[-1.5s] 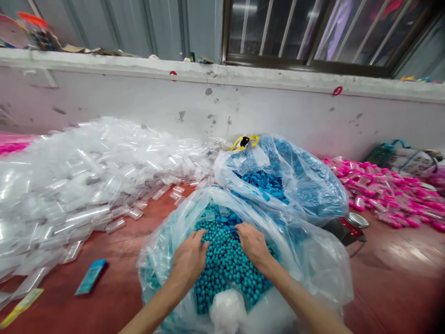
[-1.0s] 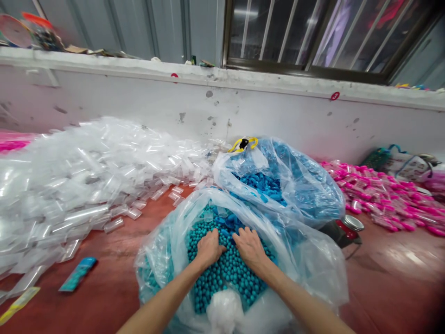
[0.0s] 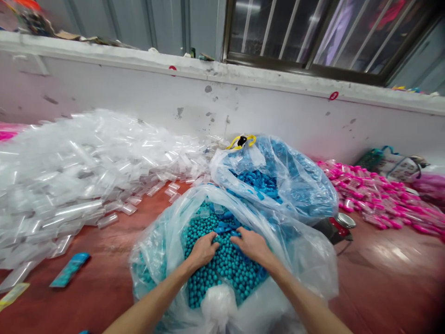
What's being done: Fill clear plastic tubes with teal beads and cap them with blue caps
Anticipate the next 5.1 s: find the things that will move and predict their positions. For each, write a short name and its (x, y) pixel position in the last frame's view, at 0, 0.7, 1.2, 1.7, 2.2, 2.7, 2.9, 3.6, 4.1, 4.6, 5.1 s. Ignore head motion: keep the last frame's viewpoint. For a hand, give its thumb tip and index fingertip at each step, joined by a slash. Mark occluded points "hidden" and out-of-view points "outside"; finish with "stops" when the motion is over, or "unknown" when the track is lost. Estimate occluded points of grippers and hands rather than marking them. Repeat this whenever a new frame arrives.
clear plastic tube: (215, 241) (212, 241) (214, 246) (213, 251) (215, 251) (218, 255) (217, 254) (218, 254) (217, 257) (216, 262) (188, 250)
blue cap: hidden (222, 240) (219, 235) (216, 241) (218, 240) (216, 241) (215, 241) (219, 245) (218, 247) (214, 246) (190, 243)
left hand: (217, 244)/(220, 244) (220, 241)/(217, 241) (222, 238)/(221, 233) (219, 242)/(218, 234) (221, 245)/(219, 235) (222, 242)/(222, 235) (220, 245)/(219, 232) (224, 251)/(223, 240) (223, 252)/(222, 238) (223, 246)/(222, 246) (193, 244)/(193, 238)
right hand: (236, 240)/(235, 238) (229, 242)/(218, 236) (224, 236)/(216, 235) (224, 242)/(220, 253) (222, 245)/(218, 230) (212, 272)/(216, 234) (213, 270)/(218, 235) (213, 274)/(216, 237) (224, 248)/(216, 241) (209, 278)/(213, 242) (200, 273)/(199, 239)

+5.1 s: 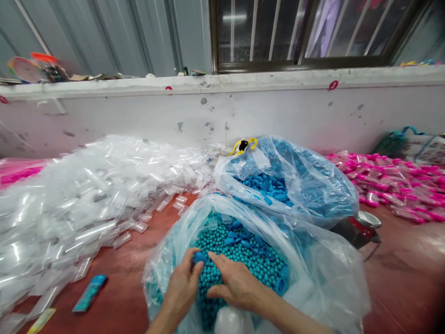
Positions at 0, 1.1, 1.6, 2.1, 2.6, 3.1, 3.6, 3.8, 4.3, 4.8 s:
clear plastic tube: (197, 265) (110, 286) stops
blue cap: (200, 258) (120, 282) stops
clear plastic tube: hidden (218, 247) (216, 248) (228, 248) (227, 244) (210, 243) (219, 246) (221, 246) (223, 245) (226, 244)
left hand: (201, 260)/(201, 252) (201, 251)/(209, 240) (201, 255)/(217, 240) (212, 253)/(223, 242) (213, 244)/(224, 233) (209, 241)/(210, 237) (224, 252)/(221, 246) (211, 260)/(213, 254) (225, 250)/(228, 240) (234, 248)/(232, 240)
right hand: (211, 291)/(208, 253) (222, 260)/(212, 245) (228, 261)/(221, 253) (233, 249)/(227, 248) (234, 246)/(227, 245) (221, 249)/(221, 240) (235, 254)/(232, 261) (242, 253)/(237, 244) (231, 223)/(224, 233) (232, 238)/(227, 234)

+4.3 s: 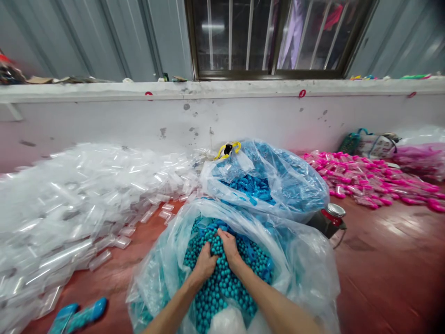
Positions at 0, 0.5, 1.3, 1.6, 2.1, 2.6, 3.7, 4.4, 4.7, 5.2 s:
clear plastic tube: (213, 250) (215, 249) (216, 252) (222, 255) (213, 262) (211, 266) (212, 269) (212, 272) (214, 275) (215, 278)
blue cap: hidden hidden hidden (233, 256) (236, 248) hidden (216, 256) (220, 256) (219, 263) (218, 266)
left hand: (215, 255)/(217, 245) (223, 252)/(222, 244) (219, 254)/(217, 247) (222, 258)/(224, 251) (219, 253)/(218, 252) (218, 258)/(217, 257) (219, 261)/(218, 248) (221, 264)/(220, 250) (220, 265)/(222, 256) (221, 268)/(220, 259)
right hand: (220, 227)/(213, 238) (221, 242)/(216, 238) (236, 257)/(230, 254) (242, 261)/(235, 260) (243, 254)/(237, 241) (240, 257)/(237, 261) (222, 255)/(221, 259) (227, 261)/(222, 258) (231, 270)/(219, 271) (228, 267)/(229, 256)

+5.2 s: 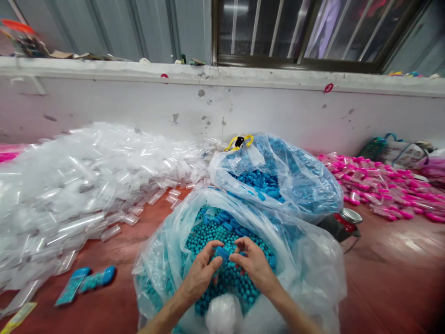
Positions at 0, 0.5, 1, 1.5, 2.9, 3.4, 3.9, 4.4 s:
clear plastic tube: (218, 264) (219, 264) (221, 271) hidden (107, 281) stops
blue cap: (222, 253) (219, 250) (219, 255) hidden (117, 270) stops
blue cap: hidden hidden hidden hidden hidden (237, 239) (225, 245) (226, 246)
left hand: (224, 256)/(224, 247) (224, 254)/(222, 239) (225, 256)/(225, 253) (157, 255)/(160, 246) (223, 241)/(220, 244) (224, 248)/(221, 247) (222, 249)/(221, 242) (225, 249)/(225, 240)
right hand: (231, 255)/(232, 245) (215, 283)/(218, 240) (210, 288)/(217, 246) (245, 239)/(243, 242) (235, 240)/(235, 247) (234, 230)/(235, 240) (229, 241)/(234, 252) (227, 241)/(228, 250)

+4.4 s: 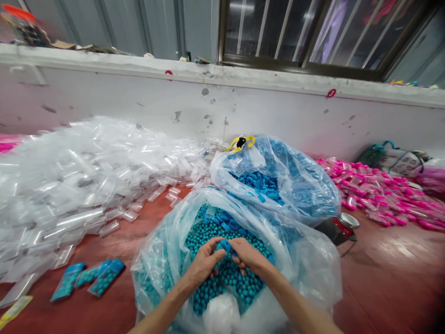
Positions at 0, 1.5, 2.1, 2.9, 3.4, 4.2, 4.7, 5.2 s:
clear plastic tube: (219, 255) (216, 263) (216, 264) (213, 269) (214, 266) (217, 270) (124, 272) hidden
blue cap: (225, 246) (219, 251) (220, 251) (216, 256) (215, 252) (216, 255) (133, 267) hidden
left hand: (225, 249)/(224, 241) (225, 253)/(224, 245) (224, 255)/(221, 241) (221, 256)/(218, 249) (221, 257)/(220, 245) (223, 255)/(222, 252) (137, 273)/(136, 260) (166, 250)/(170, 242)
right hand: (226, 241)/(227, 250) (224, 254)/(219, 255) (226, 253)/(220, 256) (226, 246)/(222, 241) (209, 294)/(215, 241) (208, 284)/(212, 245) (258, 280)/(255, 284) (204, 227)/(200, 227)

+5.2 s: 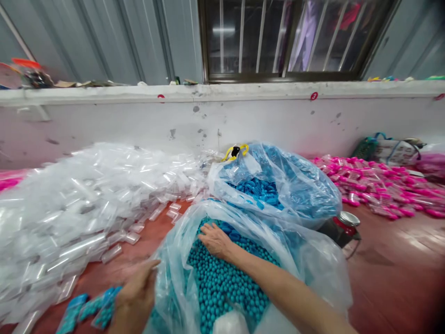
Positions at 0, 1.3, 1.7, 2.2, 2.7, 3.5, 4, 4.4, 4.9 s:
clear plastic tube: hidden hidden hidden hidden (229, 277) hidden hidden (248, 272) (268, 264)
left hand: (169, 270)/(173, 261) (203, 224)/(203, 218) (204, 238)/(206, 235) (206, 270)/(207, 265) (202, 284)/(210, 282) (225, 252)/(222, 250) (206, 277)/(214, 271) (219, 291)/(230, 276) (249, 288)/(252, 276)
right hand: (207, 242)/(204, 242) (208, 227)/(203, 222) (221, 236)/(217, 232) (244, 267)/(238, 261) (240, 274)/(239, 282) (231, 249)/(227, 251) (235, 251)/(233, 251) (261, 275)/(259, 274) (271, 269)/(265, 256)

